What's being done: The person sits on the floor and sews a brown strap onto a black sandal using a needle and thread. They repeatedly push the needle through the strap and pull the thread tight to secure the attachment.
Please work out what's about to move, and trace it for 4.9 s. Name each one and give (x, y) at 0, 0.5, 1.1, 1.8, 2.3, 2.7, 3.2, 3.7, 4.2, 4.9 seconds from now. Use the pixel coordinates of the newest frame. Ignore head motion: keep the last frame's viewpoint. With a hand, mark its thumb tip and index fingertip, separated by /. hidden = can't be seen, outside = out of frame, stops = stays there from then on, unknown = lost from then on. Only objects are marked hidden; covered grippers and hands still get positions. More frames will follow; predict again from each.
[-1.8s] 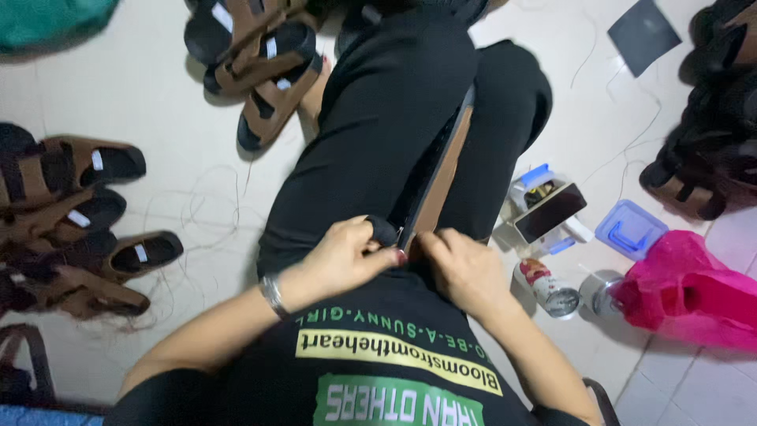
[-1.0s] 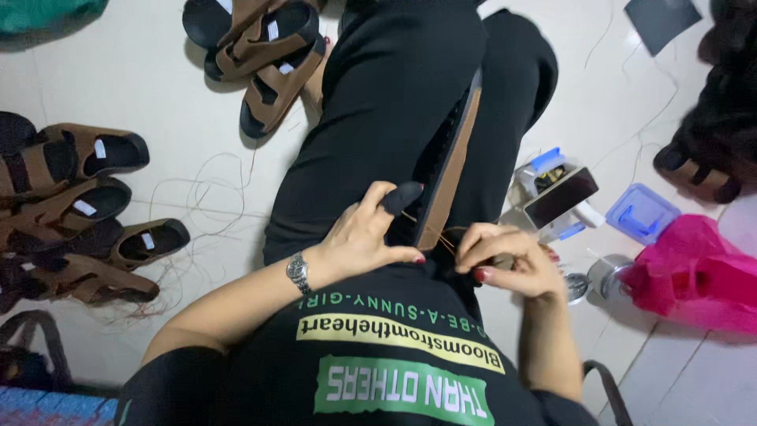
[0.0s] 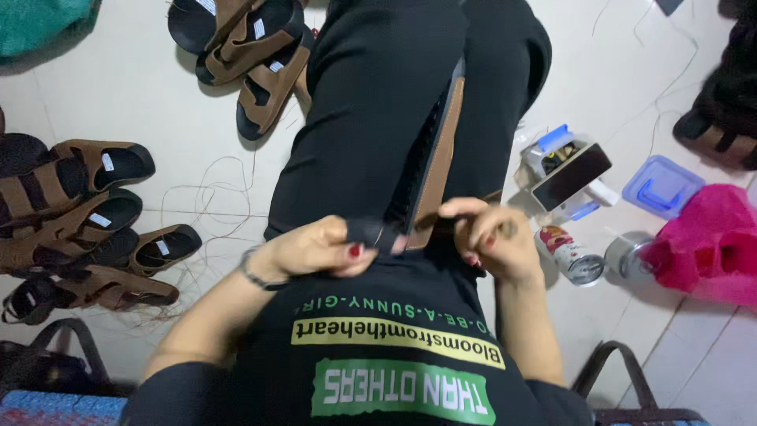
sewing awl with wooden handle: (502, 230) (534, 192) (464, 225) (463, 223) (456, 227) (451, 232) (441, 233) (484, 239) (460, 237) (499, 225)
left hand: (369, 258)/(385, 260) (320, 253)/(293, 264) (393, 256)/(366, 206) (394, 254)/(374, 195) (398, 254)/(389, 184) (383, 245)/(364, 239) (405, 253)/(384, 225) (410, 257)/(395, 198) (375, 225)/(372, 215) (384, 237)/(396, 225)
right hand: (474, 238)/(467, 239) (506, 188)/(518, 176) (456, 236)/(428, 211) (454, 237)/(427, 212) (454, 243)/(421, 210) (435, 235)/(445, 233) (435, 236)/(428, 224) (447, 256)/(450, 251) (459, 231)/(451, 218) (473, 235)/(467, 240)

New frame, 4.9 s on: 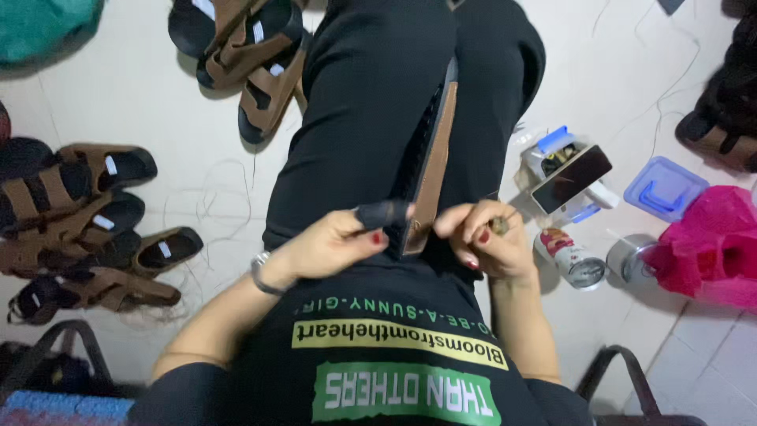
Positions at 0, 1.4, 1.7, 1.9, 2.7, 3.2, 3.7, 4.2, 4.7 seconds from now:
sewing awl with wooden handle: (498, 225) (583, 198) (448, 229) (452, 227) (437, 236) (436, 221) (485, 258) (469, 243) (462, 233)
brown sewing thread: (402, 220) hidden (375, 225) (375, 225) (386, 213) (392, 206) (382, 209) (398, 204) (396, 210)
right hand: (472, 234)/(465, 240) (561, 223)/(567, 187) (445, 243)/(416, 216) (448, 238)/(416, 214) (418, 238)/(424, 234) (432, 224)/(434, 221) (461, 257)/(452, 226) (443, 245)/(444, 239) (475, 229)/(464, 211)

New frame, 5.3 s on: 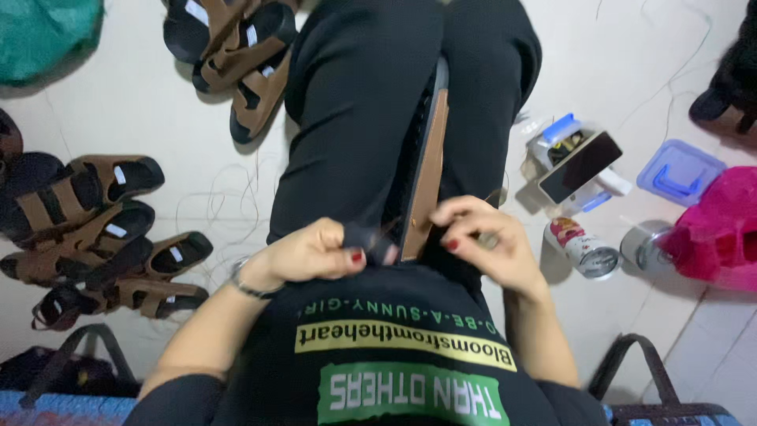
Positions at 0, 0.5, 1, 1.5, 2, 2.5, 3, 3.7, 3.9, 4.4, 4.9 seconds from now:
black sandal with brown strap: (423, 166) (423, 166) (417, 181) (420, 180) (418, 177) (424, 169) (421, 179) (428, 171) (424, 167) (420, 179) (431, 175)
sewing awl with wooden handle: (486, 239) (469, 213) (459, 233) (459, 235) (444, 227) (494, 263) (458, 238) (447, 231) (437, 225) (471, 252) (493, 252)
brown sewing thread: (393, 225) (386, 244) (381, 227) (381, 227) (381, 227) (444, 194) (385, 223) (381, 235) (394, 212) (379, 224) (397, 219)
left hand: (369, 255)/(376, 254) (359, 274)/(329, 284) (384, 255)/(348, 215) (397, 264)/(379, 199) (389, 253)/(357, 222) (397, 253)/(360, 244) (388, 258)/(369, 204) (371, 253)/(367, 236) (387, 231)/(392, 207) (393, 255)/(374, 192) (411, 259)/(397, 196)
right hand: (446, 241)/(445, 241) (430, 202)/(434, 207) (453, 238)/(422, 217) (461, 251)/(421, 216) (423, 235)/(434, 229) (496, 274)/(461, 240) (458, 253)/(420, 218) (435, 238)/(441, 236) (433, 230)/(438, 230) (450, 260)/(452, 227) (468, 269)/(467, 271)

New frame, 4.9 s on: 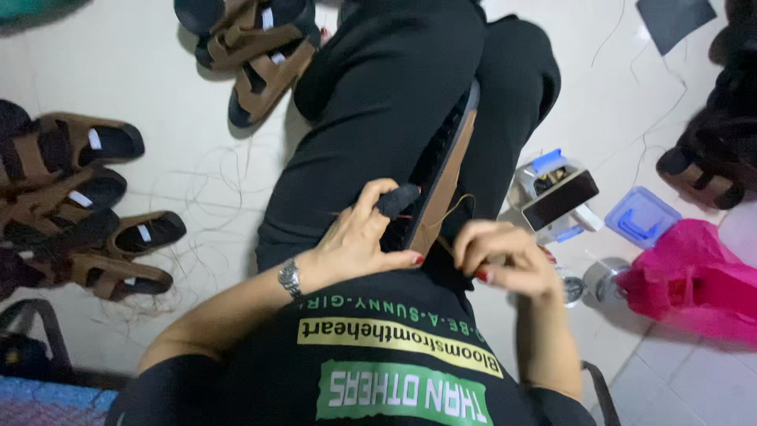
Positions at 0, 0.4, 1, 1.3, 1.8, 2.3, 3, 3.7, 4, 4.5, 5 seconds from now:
black sandal with brown strap: (442, 178) (438, 173) (438, 173) (438, 173) (438, 173) (435, 177) (436, 180) (427, 180) (441, 171) (436, 176) (436, 176)
sewing awl with wooden handle: (498, 258) (474, 231) (486, 250) (488, 196) (468, 226) (466, 228) (448, 227) (511, 247) (480, 234) (500, 233) (489, 241)
brown sewing thread: (406, 217) (403, 213) (400, 221) (396, 227) (392, 214) (392, 214) (411, 224) (384, 209) (411, 201) (399, 202) (405, 216)
left hand: (411, 257)/(405, 194) (385, 215)/(373, 205) (376, 258)/(390, 253) (382, 254)/(345, 258) (362, 197)/(320, 120) (398, 255)/(400, 175) (384, 236)/(398, 214) (381, 237)/(358, 170) (411, 245)/(406, 185) (358, 193)/(351, 185) (384, 250)/(374, 247)
right hand: (473, 272)/(470, 274) (494, 217)/(490, 203) (452, 247)/(450, 246) (461, 186)/(460, 202) (462, 237)/(438, 209) (463, 245)/(431, 209) (445, 230)/(449, 231) (487, 252)/(500, 197) (451, 240)/(451, 238) (494, 224)/(496, 216) (457, 230)/(455, 232)

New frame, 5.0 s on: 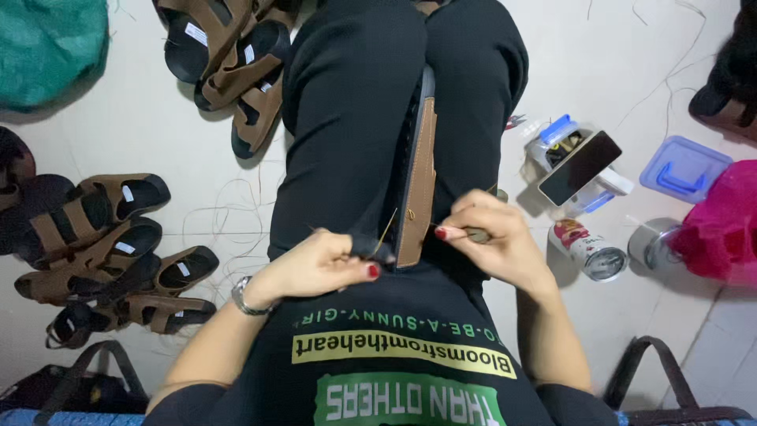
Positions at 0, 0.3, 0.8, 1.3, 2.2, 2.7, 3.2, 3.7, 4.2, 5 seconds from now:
sewing awl with wooden handle: (475, 234) (482, 198) (458, 218) (457, 213) (439, 217) (483, 247) (478, 242) (488, 228) (466, 251) (503, 213)
brown sewing thread: (389, 222) (393, 222) (373, 212) (381, 214) (394, 213) (374, 214) (401, 205) (439, 197) (438, 207) (391, 201)
left hand: (375, 258)/(367, 257) (386, 242)/(353, 248) (301, 179)/(267, 177) (394, 249)/(360, 198) (375, 228)/(377, 224) (384, 245)/(359, 187) (406, 248)/(391, 190) (407, 248)/(387, 175) (411, 247)/(403, 185) (340, 204)/(331, 184)
right hand: (440, 228)/(440, 230) (450, 184)/(449, 197) (457, 229)/(430, 202) (455, 225)/(418, 201) (435, 219)/(440, 217) (470, 253)/(456, 214) (443, 263)/(452, 250) (443, 254)/(460, 213) (461, 254)/(464, 253) (500, 228)/(506, 179)

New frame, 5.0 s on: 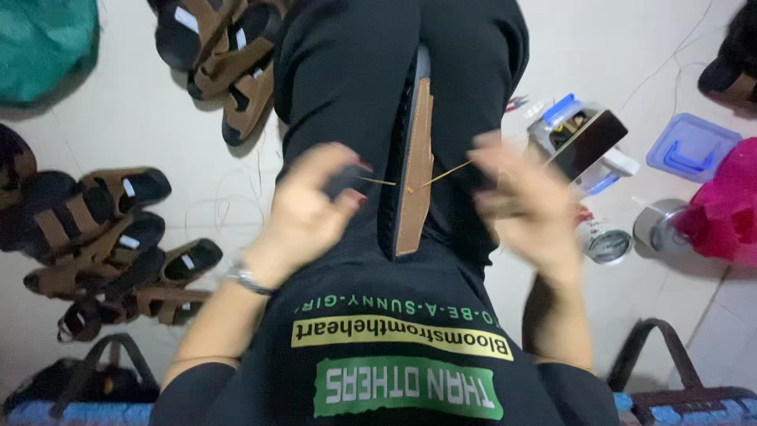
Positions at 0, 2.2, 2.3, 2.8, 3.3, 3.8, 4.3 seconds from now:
black sandal with brown strap: (413, 157) (413, 157) (413, 157) (403, 167) (406, 174) (417, 156) (413, 167)
sewing awl with wooden handle: (503, 193) (451, 191) (449, 189) (444, 194) (423, 195) (434, 187) (497, 237)
brown sewing thread: (388, 183) (347, 191) (347, 191) (347, 191) (364, 187) (378, 184) (364, 196)
right hand: (500, 209)/(506, 158) (448, 202)/(418, 187) (445, 202)/(415, 189) (450, 207)/(406, 183) (411, 195)/(405, 187) (434, 194)/(430, 187) (459, 246)/(463, 193)

